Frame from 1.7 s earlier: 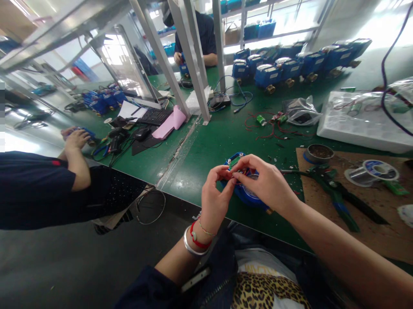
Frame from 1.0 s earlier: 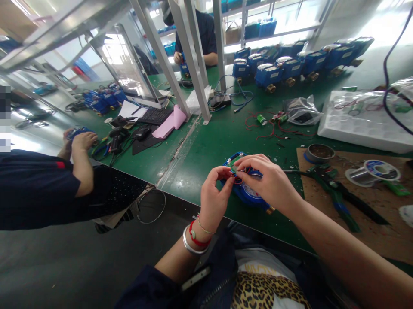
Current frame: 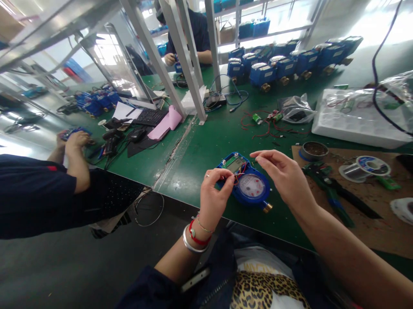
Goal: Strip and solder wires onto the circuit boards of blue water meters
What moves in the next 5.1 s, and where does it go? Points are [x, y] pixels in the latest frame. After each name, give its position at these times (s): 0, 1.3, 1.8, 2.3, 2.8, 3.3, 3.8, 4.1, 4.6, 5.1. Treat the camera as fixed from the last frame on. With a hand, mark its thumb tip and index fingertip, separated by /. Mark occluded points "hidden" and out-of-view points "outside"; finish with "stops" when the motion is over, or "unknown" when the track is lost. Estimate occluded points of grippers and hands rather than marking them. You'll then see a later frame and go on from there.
round tin of flux: [314, 151] [314, 151] [312, 150] [270, 156] [246, 170] [293, 143] [310, 151] stops
left hand: [233, 177]/[234, 179] [235, 175]/[236, 178] [236, 172]/[237, 174] [236, 170]/[236, 172] [239, 174]/[242, 175] [229, 174]/[230, 176] [233, 177]/[233, 180] [233, 176]/[234, 179] stops
right hand: [256, 162]/[252, 163] [257, 192]/[259, 177] [305, 155]/[330, 137] [267, 169]/[271, 130] [251, 181]/[241, 147] [280, 154]/[305, 123] [277, 155]/[286, 138] [256, 162]/[247, 155] [251, 175]/[247, 174] [241, 175]/[238, 178]

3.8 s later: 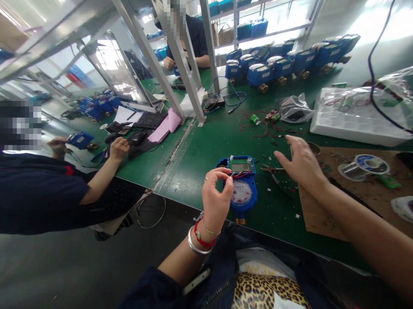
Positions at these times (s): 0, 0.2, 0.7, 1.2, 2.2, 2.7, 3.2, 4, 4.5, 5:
right hand: [274, 155]/[283, 138] [253, 163]/[245, 156] [247, 176]/[243, 175] [238, 176]/[235, 179] [294, 190]/[290, 176] outside outside outside outside unknown

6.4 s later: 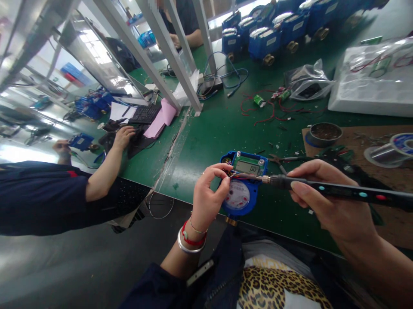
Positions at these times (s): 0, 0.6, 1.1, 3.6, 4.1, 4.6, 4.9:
left hand: [228, 178]/[230, 182] [228, 178]/[229, 181] [228, 178]/[230, 181] [227, 182]/[225, 171] [225, 179]/[230, 174] [229, 182]/[233, 180] [234, 181]/[235, 178]

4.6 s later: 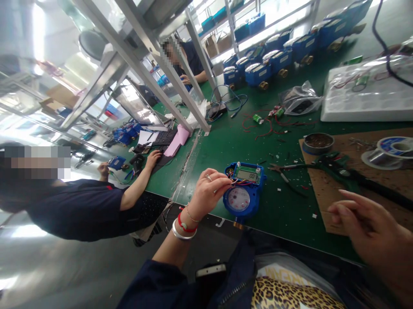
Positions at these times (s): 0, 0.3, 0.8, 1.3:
right hand: [337, 210]/[341, 191] [322, 213]/[316, 203] [325, 213]/[319, 203] [325, 214]/[319, 203]

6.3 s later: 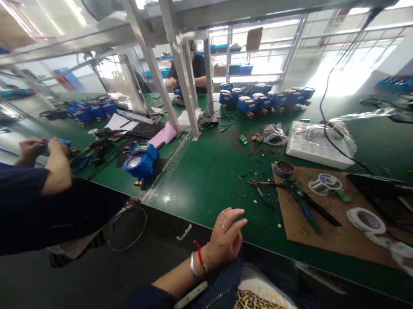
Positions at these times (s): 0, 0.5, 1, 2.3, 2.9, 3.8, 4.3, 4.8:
blue water meter: hidden [237, 192] hidden [241, 191] [247, 192] stops
green and black wire stripper: [301, 198] [301, 198] [301, 198] [301, 198] [301, 198] [301, 198] [300, 195] [330, 207]
left hand: [237, 229]/[247, 221] [202, 206]/[207, 196] [213, 169]/[219, 161] [247, 218]/[230, 193] [229, 187]/[234, 179] [252, 185]/[253, 186] [251, 183]/[251, 185] [255, 184]/[254, 187]

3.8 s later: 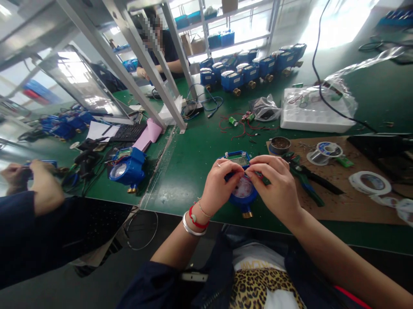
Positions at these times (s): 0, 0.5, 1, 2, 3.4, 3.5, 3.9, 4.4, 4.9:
green and black wire stripper: [302, 174] [299, 171] [331, 181] [277, 195] [272, 192] [272, 192] [276, 192] [292, 193] [286, 194]
left hand: [243, 173]/[244, 174] [242, 171]/[242, 173] [246, 172]/[246, 175] [246, 177]/[245, 179] [243, 176]/[243, 178] [243, 176]/[243, 178] [243, 175]/[243, 178] [225, 182]/[222, 182] [225, 175]/[224, 173]
right hand: [249, 173]/[248, 174] [292, 179]/[302, 165] [315, 212]/[298, 192] [272, 209]/[262, 211] [262, 205]/[261, 211] [262, 206]/[261, 212] [266, 207]/[259, 207] [279, 210]/[267, 207] [274, 211]/[263, 208]

